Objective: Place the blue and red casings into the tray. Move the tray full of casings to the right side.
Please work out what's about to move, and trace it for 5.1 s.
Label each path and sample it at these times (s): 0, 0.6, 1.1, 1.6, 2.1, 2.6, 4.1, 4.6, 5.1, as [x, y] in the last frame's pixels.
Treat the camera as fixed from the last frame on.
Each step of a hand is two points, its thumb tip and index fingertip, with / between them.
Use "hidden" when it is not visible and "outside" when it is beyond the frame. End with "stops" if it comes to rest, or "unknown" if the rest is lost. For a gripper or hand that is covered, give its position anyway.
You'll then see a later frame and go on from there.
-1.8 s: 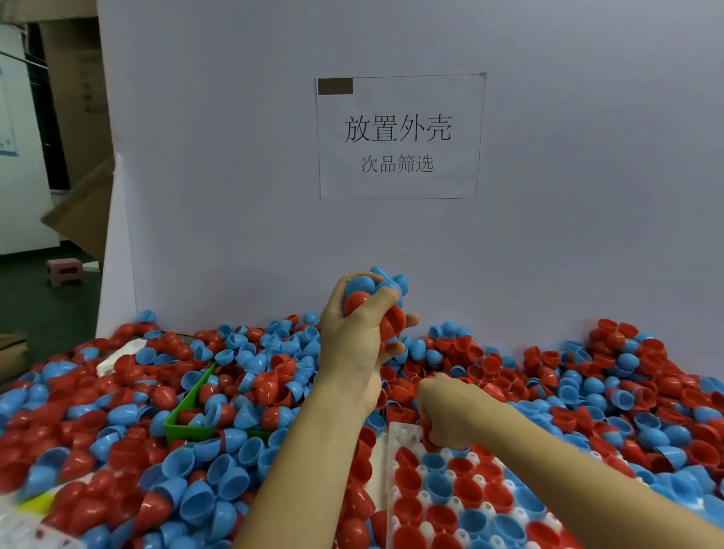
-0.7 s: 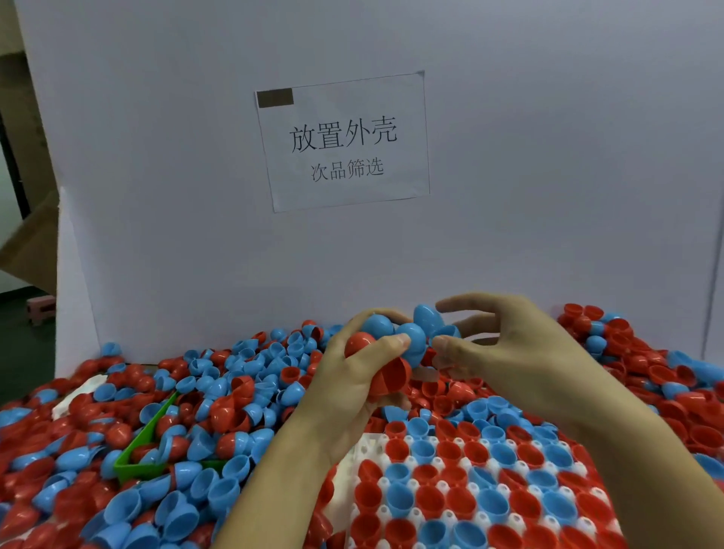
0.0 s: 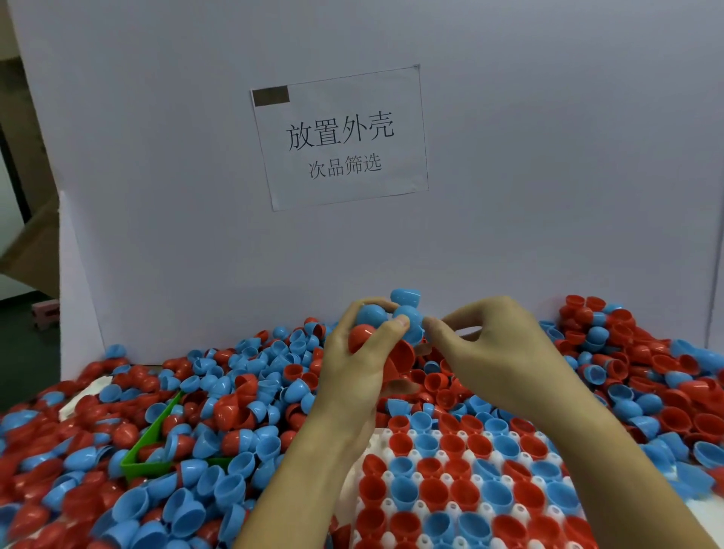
white tray filled with red and blue casings: [466, 487] [466, 487] [466, 487] [466, 487] [466, 487] [466, 487] [466, 487] [471, 531] [463, 541]
handful of red and blue casings: [387, 334] [396, 338] [320, 327] [303, 325] [299, 325] [251, 338] hidden hidden hidden
blue casing pair: [430, 331] [424, 338] [420, 369] [375, 431] [367, 440] [368, 433] hidden hidden hidden
left hand: [405, 316]/[404, 311] [417, 318]/[415, 318] [322, 300]/[328, 308] [306, 295]/[312, 300] [303, 299]/[307, 303] [276, 342]/[265, 343] [442, 427]/[433, 409] [311, 522]/[314, 533] outside
right hand: [418, 319]/[424, 348] [418, 341]/[430, 357] [424, 360]/[419, 354] [386, 422]/[384, 420] [382, 425]/[379, 422] [457, 376]/[449, 387] [681, 485]/[655, 484] outside outside

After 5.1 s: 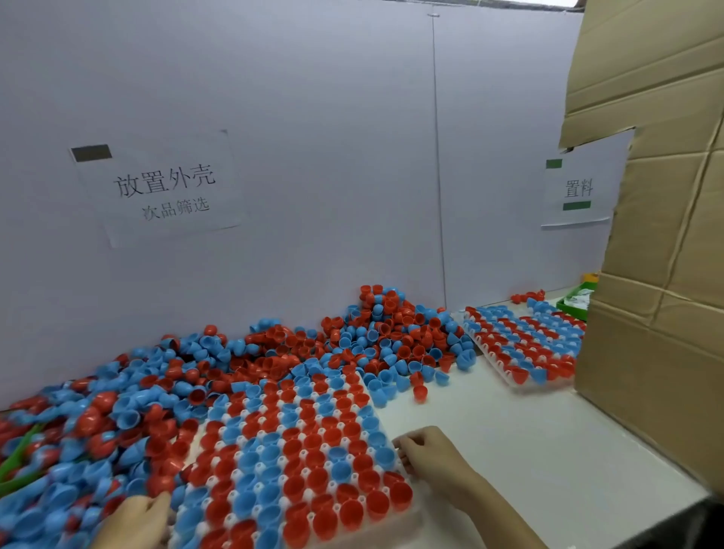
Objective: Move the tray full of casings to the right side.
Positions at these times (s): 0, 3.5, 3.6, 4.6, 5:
white tray filled with red and blue casings: [288, 458] hidden hidden hidden [503, 319]

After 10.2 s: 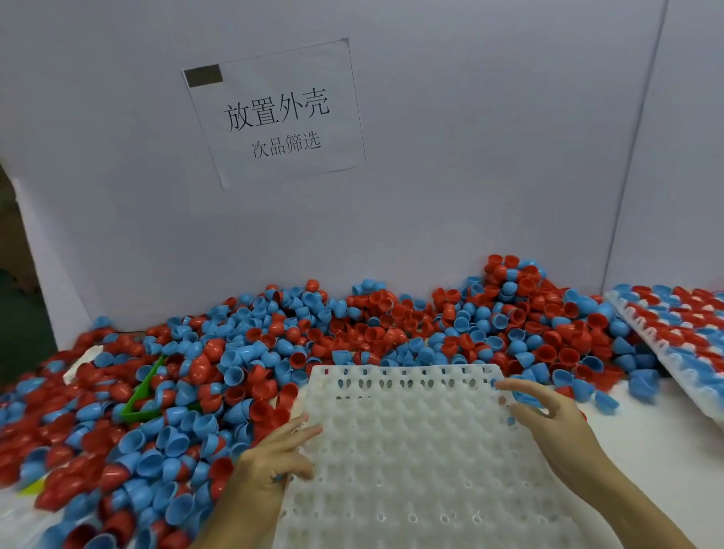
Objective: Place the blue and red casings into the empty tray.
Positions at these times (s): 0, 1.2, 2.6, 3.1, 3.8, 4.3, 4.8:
empty white plastic tray: [419, 464] [396, 471] [414, 448] [408, 412] stops
handful of mostly blue casings: hidden hidden hidden hidden [318, 303] [319, 304] [322, 288]
left hand: [278, 476]/[307, 476] [368, 433]/[363, 392] [372, 375]/[372, 358] [326, 347]/[321, 335] [332, 326]/[330, 298] [330, 322]/[338, 304] [326, 281]/[321, 274]
right hand: [507, 404]/[491, 386] [400, 412]/[404, 381] [441, 370]/[428, 357] [505, 381]/[489, 370] [519, 381]/[498, 375] [516, 382]/[495, 375] [515, 388]/[495, 376]

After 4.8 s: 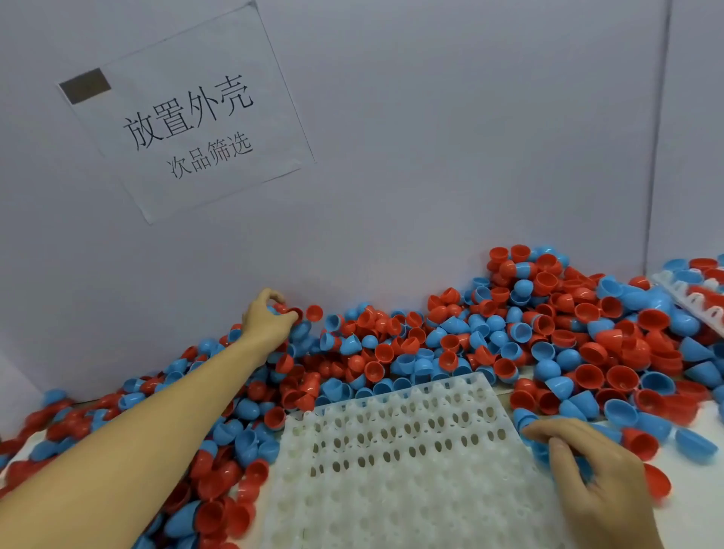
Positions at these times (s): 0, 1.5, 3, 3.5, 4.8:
handful of mostly blue casings: [290, 323] [324, 400] [279, 392] hidden hidden
blue casing pair: hidden [346, 353] [403, 362] [412, 353] [414, 347]
left hand: [294, 313]/[285, 306] [314, 364]/[341, 354] [269, 359]/[275, 359] [395, 417]/[400, 361] [334, 403]/[317, 404]
right hand: [552, 441]/[522, 430] [334, 393]/[329, 377] [407, 351]/[404, 351] [415, 339]/[410, 348] [414, 326]/[408, 327]

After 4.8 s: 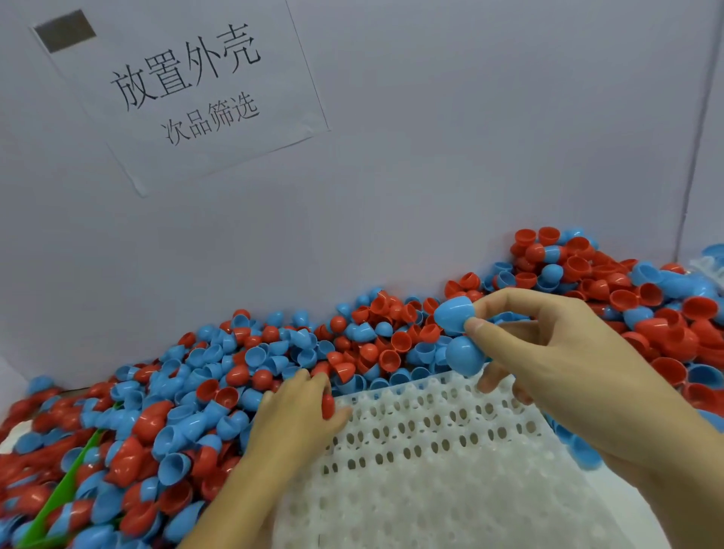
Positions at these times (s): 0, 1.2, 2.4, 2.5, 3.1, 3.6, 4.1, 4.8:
blue casing pair: [460, 335] [470, 323] [508, 308] [505, 345] [581, 531] outside outside outside
small handful of red and blue casings: hidden [318, 337] [289, 358] [286, 413] outside [419, 528] [420, 535] [420, 540]
left hand: [349, 395]/[330, 396] [357, 375]/[331, 340] [282, 329]/[281, 345] [280, 375]/[278, 398] [409, 497]/[414, 526] [412, 487]/[411, 490] [412, 494]/[408, 489] [409, 502]/[409, 487]
right hand: [459, 311]/[454, 311] [471, 316]/[461, 301] [530, 311]/[505, 296] [530, 344]/[498, 340] [579, 530]/[584, 540] outside outside outside

